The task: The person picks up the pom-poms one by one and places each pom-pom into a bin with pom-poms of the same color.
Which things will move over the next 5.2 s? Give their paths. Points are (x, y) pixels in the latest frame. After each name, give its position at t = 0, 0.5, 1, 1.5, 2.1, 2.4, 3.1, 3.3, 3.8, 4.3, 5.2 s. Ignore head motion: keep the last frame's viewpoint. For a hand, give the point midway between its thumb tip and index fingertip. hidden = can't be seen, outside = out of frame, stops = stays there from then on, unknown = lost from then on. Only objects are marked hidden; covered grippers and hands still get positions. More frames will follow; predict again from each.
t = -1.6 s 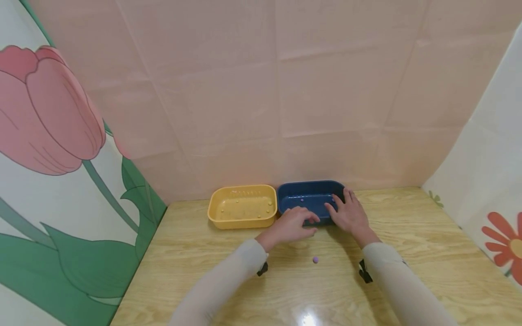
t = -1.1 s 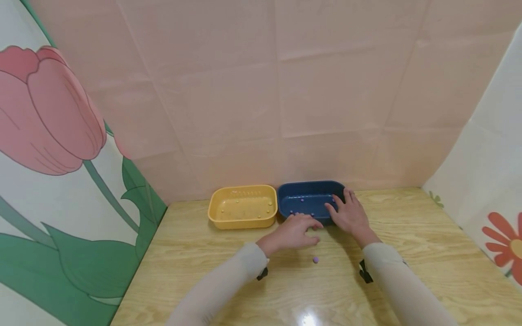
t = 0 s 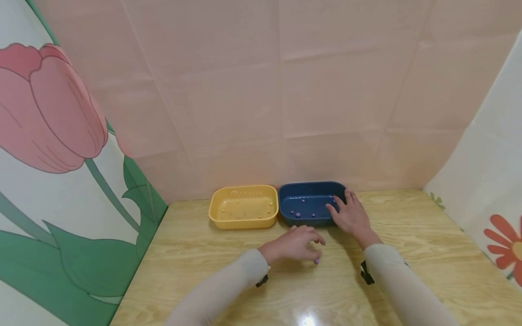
left hand: (333, 252) (333, 257) (332, 259) (331, 262) stops

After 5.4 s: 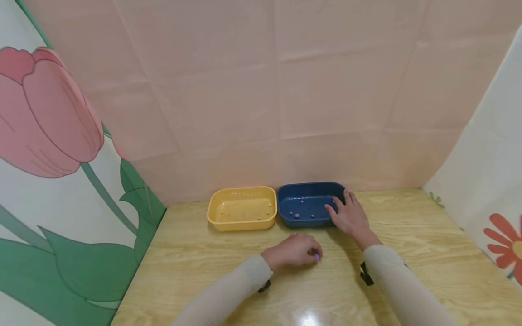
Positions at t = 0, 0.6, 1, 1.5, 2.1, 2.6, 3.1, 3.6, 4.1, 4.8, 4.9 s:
purple pom-pom: (317, 257) (315, 248) (313, 244) (312, 236) (310, 232) (308, 226) (307, 219) (305, 214) (304, 210) (303, 207) (302, 206)
left hand: (329, 260) (328, 251) (327, 246) (326, 238) (323, 234) (322, 228) (321, 219) (319, 214) (317, 210) (315, 207) (314, 205)

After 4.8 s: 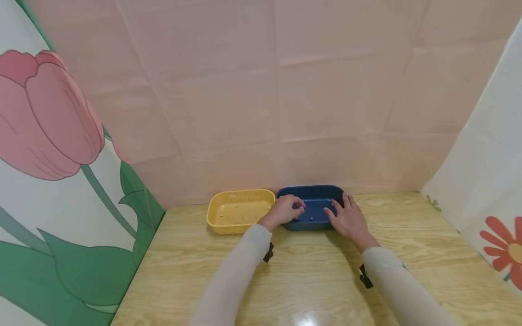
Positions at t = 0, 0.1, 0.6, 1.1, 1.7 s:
purple pom-pom: (302, 209) (301, 208) (301, 206) (298, 220) (298, 220)

